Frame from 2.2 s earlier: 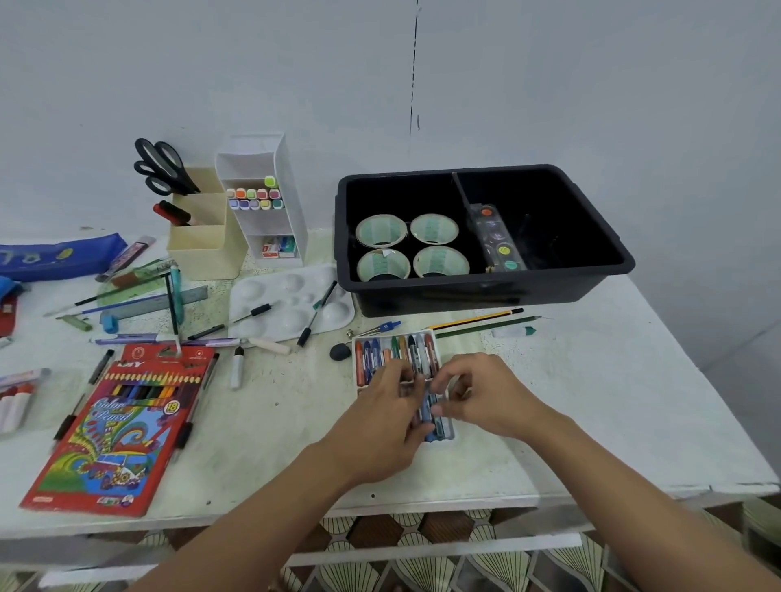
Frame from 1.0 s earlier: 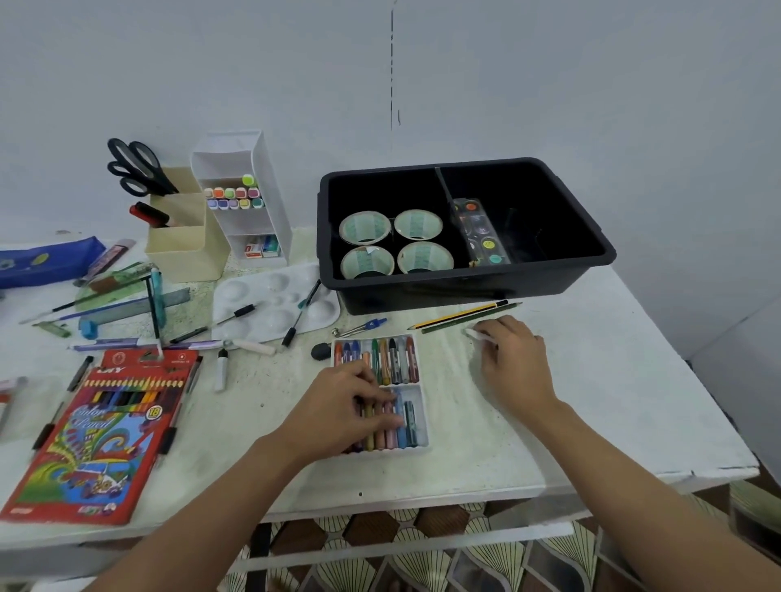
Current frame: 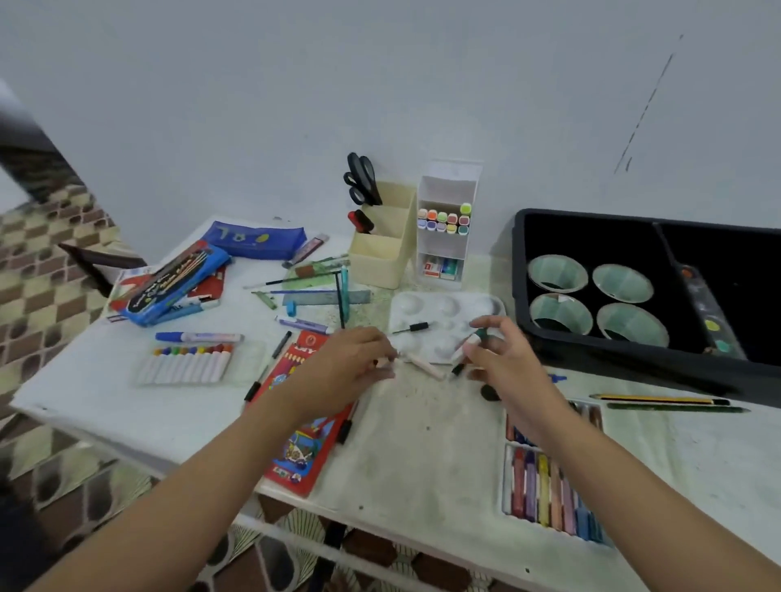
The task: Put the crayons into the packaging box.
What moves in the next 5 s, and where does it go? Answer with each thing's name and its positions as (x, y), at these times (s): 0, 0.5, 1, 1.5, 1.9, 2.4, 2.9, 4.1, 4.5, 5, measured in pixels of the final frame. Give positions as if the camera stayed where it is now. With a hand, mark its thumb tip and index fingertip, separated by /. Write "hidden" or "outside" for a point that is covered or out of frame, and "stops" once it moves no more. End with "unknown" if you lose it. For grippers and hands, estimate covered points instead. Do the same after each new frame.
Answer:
white crayon with green tip: (470, 341) (300, 317) (240, 358) (236, 366) stops
white crayon with black tip: (278, 348) (216, 331) (217, 363) (224, 370) (227, 368) stops
marker with blue cap: (198, 337) (198, 337) (198, 337) (198, 337) (198, 337) (198, 337) (217, 341) (380, 220) (383, 208) (384, 199)
left hand: (390, 371)/(394, 361) (221, 323)/(223, 310) (228, 354)/(231, 333) (218, 366)/(231, 346) (219, 375)/(233, 344) (210, 374)/(229, 346) (189, 337)/(190, 333) (345, 254)/(354, 252) (329, 256)/(352, 256) (329, 258)/(354, 255)
right hand: (464, 344)/(468, 326) (298, 313)/(311, 298) (232, 358)/(242, 340) (222, 360)/(236, 344) (229, 364)/(237, 354) (222, 358)/(234, 355) (216, 328)/(224, 327) (377, 216)/(379, 218) (371, 209)/(380, 212) (374, 195)/(387, 202)

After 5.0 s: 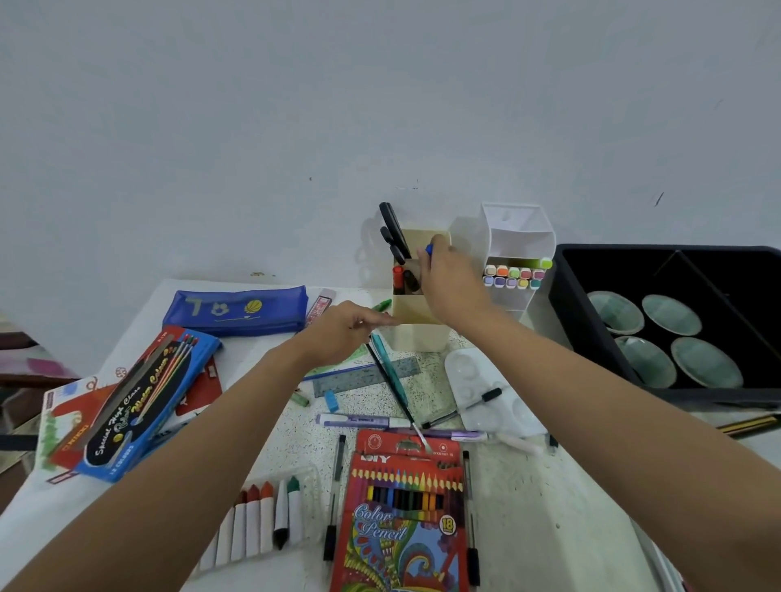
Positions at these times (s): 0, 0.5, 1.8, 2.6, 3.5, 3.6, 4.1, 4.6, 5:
marker with blue cap: (428, 253) (413, 267) stops
gray translucent ruler: (364, 376) (364, 376) (337, 377) (285, 290) (294, 265) (297, 265) (305, 229) (280, 238) (245, 272)
green translucent protractor: hidden hidden (329, 357) (213, 331) (244, 309) (272, 308) (241, 294) (246, 296) (234, 285)
blue pencil pouch: (237, 310) (237, 310) (237, 310) (237, 310) (264, 317) (275, 312) (262, 287) (260, 279) (260, 272)
left hand: (366, 328)/(399, 322) (367, 345)/(381, 338) (314, 360)/(317, 349) (201, 317)/(198, 325) (226, 302)/(239, 297) (244, 315)/(253, 313) (211, 292)/(221, 273) (213, 287)/(225, 260) (210, 280)/(224, 255)
right hand: (422, 250)/(432, 256) (418, 298)/(415, 303) (355, 382)/(351, 379) (290, 301)/(291, 303) (290, 285)/(290, 287) (296, 286)/(294, 289) (304, 244)/(291, 255) (263, 236)/(256, 235) (264, 275)/(247, 267)

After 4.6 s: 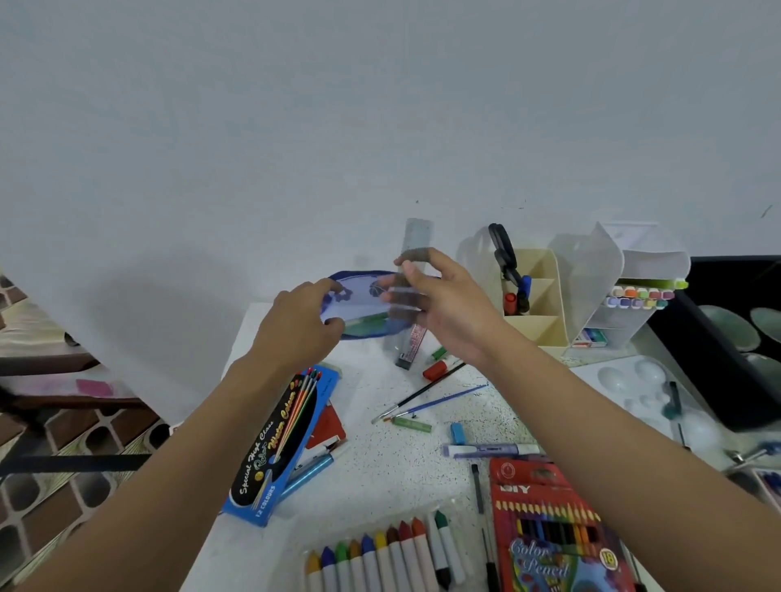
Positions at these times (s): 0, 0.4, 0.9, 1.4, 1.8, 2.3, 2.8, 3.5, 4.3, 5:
gray translucent ruler: (411, 266) (363, 299) (357, 297) (362, 318) (356, 317) (355, 318) (356, 321) hidden hidden hidden
green translucent protractor: (365, 323) (351, 312) (335, 299) (345, 322) (334, 321) (335, 322) hidden hidden hidden hidden
blue pencil pouch: (366, 304) (371, 298) (345, 285) (362, 318) (353, 315) (355, 317) (359, 319) (355, 322) (369, 326) (372, 330)
green pen: (438, 354) (438, 354) (438, 354) (443, 352) (435, 359) (410, 351) (388, 324) (356, 330) (381, 333) (382, 338)
pink pencil lead case: (411, 345) (411, 345) (411, 345) (411, 345) (411, 345) (406, 359) (384, 345) (347, 321) hidden hidden
marker with red cap: (441, 367) (441, 367) (441, 367) (441, 367) (441, 367) (441, 367) (441, 367) (441, 367) (456, 326) (576, 284)
left hand: (331, 315)/(338, 287) (333, 309)/(345, 283) (302, 306)/(308, 275) (332, 335)/(326, 305) (322, 331)/(320, 303) (303, 333)/(326, 312) (322, 338)/(337, 308) (326, 334)/(329, 298) (356, 354)/(362, 335) (501, 387)/(517, 369)
right hand: (404, 266)/(393, 265) (391, 303)/(369, 295) (433, 273)/(420, 271) (463, 345)/(437, 343) (451, 348)/(441, 354) (421, 353)/(401, 349) (390, 337)/(377, 325) (384, 324)/(377, 322) (455, 319)/(448, 313) (574, 288)/(577, 268)

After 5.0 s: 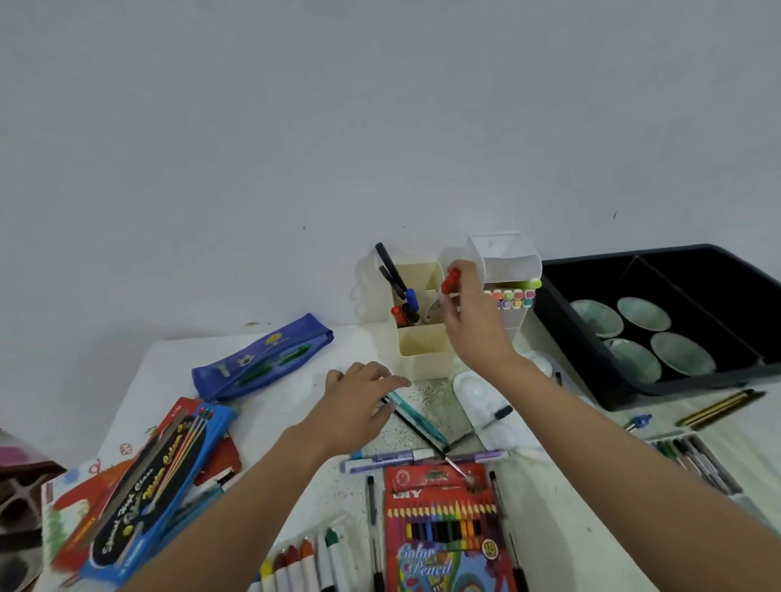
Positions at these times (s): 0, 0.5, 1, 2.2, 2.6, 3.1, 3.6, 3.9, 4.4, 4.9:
blue pencil pouch: (264, 358) (264, 358) (264, 358) (264, 358) (264, 358) (264, 358) (274, 341) (270, 349) (272, 345) (281, 352)
green pen: (276, 364) (276, 364) (276, 364) (276, 364) (276, 364) (276, 364) hidden hidden hidden (296, 363)
marker with red cap: (444, 292) (434, 310) stops
teal pen: (417, 417) (417, 417) (417, 417) (423, 419) (317, 360) (288, 378) (303, 356) (288, 354) (264, 374) hidden
purple and white pen: (476, 456) (476, 456) (476, 456) (459, 386) (378, 362) (336, 357) (344, 347) (325, 347) (271, 356) hidden
left hand: (394, 396)/(410, 377) (414, 405)/(421, 394) (413, 414)/(423, 395) (410, 418)/(411, 415) (305, 375)/(308, 371) (267, 392)/(271, 382) (280, 363)/(284, 353) (271, 364)/(262, 343) (258, 339)/(266, 342) (285, 356)/(288, 346)
right hand: (446, 296)/(446, 277) (430, 311)/(434, 306) (465, 395)/(459, 395) (451, 381)/(459, 379) (373, 356)/(374, 358) (333, 352)/(329, 355) (340, 340)/(336, 340) (326, 338)/(322, 342) (285, 342)/(270, 350) (354, 357)/(345, 359)

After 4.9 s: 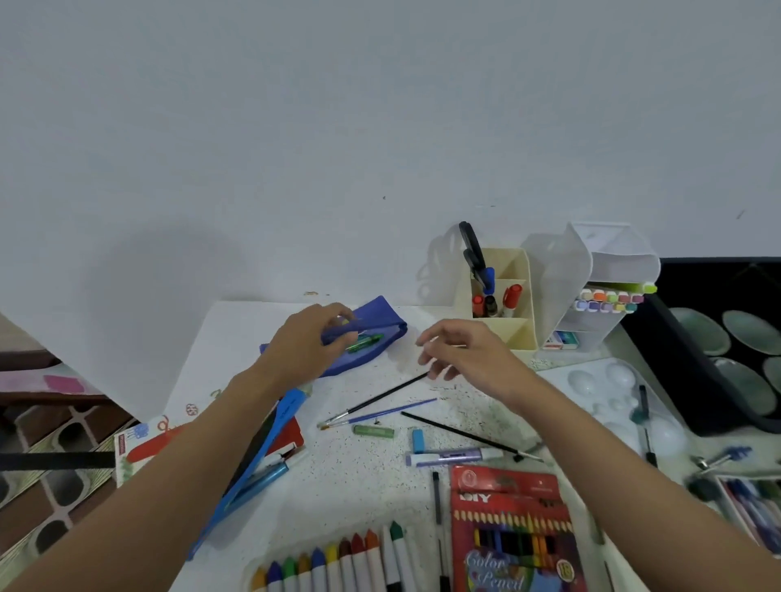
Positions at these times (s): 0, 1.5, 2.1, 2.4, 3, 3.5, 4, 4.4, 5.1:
blue pencil pouch: (358, 334) (370, 346) stops
black paintbrush with white tip: (470, 436) (458, 375) (447, 347) (425, 359) (490, 355) (579, 190) (541, 186) (524, 210) (520, 244)
black paintbrush: (376, 398) (427, 404) (459, 382) (437, 362) (502, 350) (590, 210) (544, 205) (521, 230) (499, 269)
thin blue paintbrush: (384, 411) (384, 411) (384, 411) (384, 411) (430, 402) (467, 306) (498, 233) (493, 241) hidden
left hand: (352, 335)/(355, 324) (401, 415)/(394, 414) (442, 369)/(435, 371) (463, 352)/(433, 338) (430, 403)/(416, 405) (512, 263)/(504, 270) (491, 226)/(492, 226) (489, 242)/(492, 234) (518, 247)/(507, 225)
right hand: (430, 347)/(420, 348) (519, 407)/(490, 404) (486, 368)/(471, 363) (467, 390)/(462, 390) (507, 360)/(504, 363) (586, 213)/(582, 220) (544, 206)/(537, 209) (524, 228)/(518, 231) (524, 254)/(518, 242)

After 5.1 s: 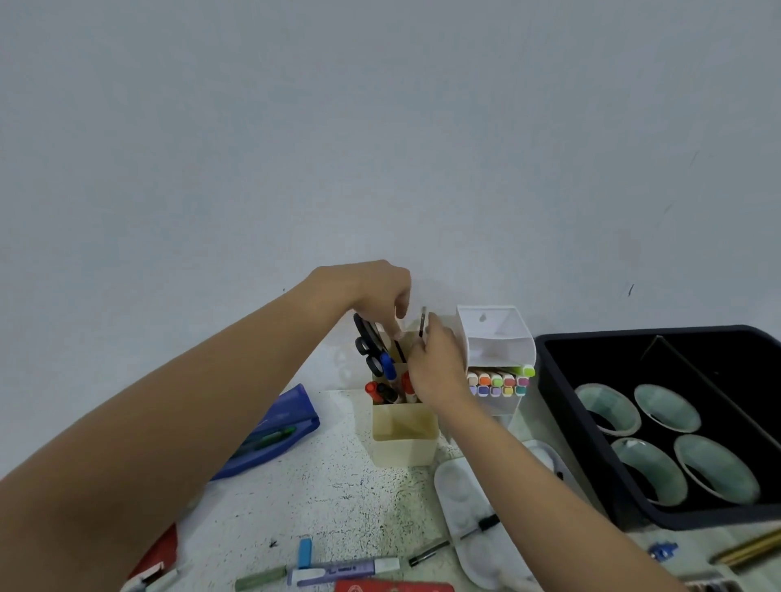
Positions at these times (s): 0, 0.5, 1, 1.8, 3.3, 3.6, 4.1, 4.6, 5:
black paintbrush with white tip: (422, 327) (396, 337) stops
black paintbrush: (402, 353) (390, 337) stops
purple marker with white ends: (344, 570) (344, 570) (345, 570) (439, 456) (523, 392) (518, 384) (507, 373) stops
left hand: (404, 335)/(400, 312) (354, 374)/(343, 387) (329, 573)/(334, 545) (446, 486)/(448, 460) (537, 401)/(545, 384) (546, 390)/(536, 370) (536, 383)/(505, 378) (536, 381)/(518, 379) (524, 379)/(506, 352)
right hand: (420, 339)/(418, 326) (429, 369)/(424, 371) (389, 567)/(378, 544) (483, 457)/(468, 449) (541, 358)/(509, 339) stops

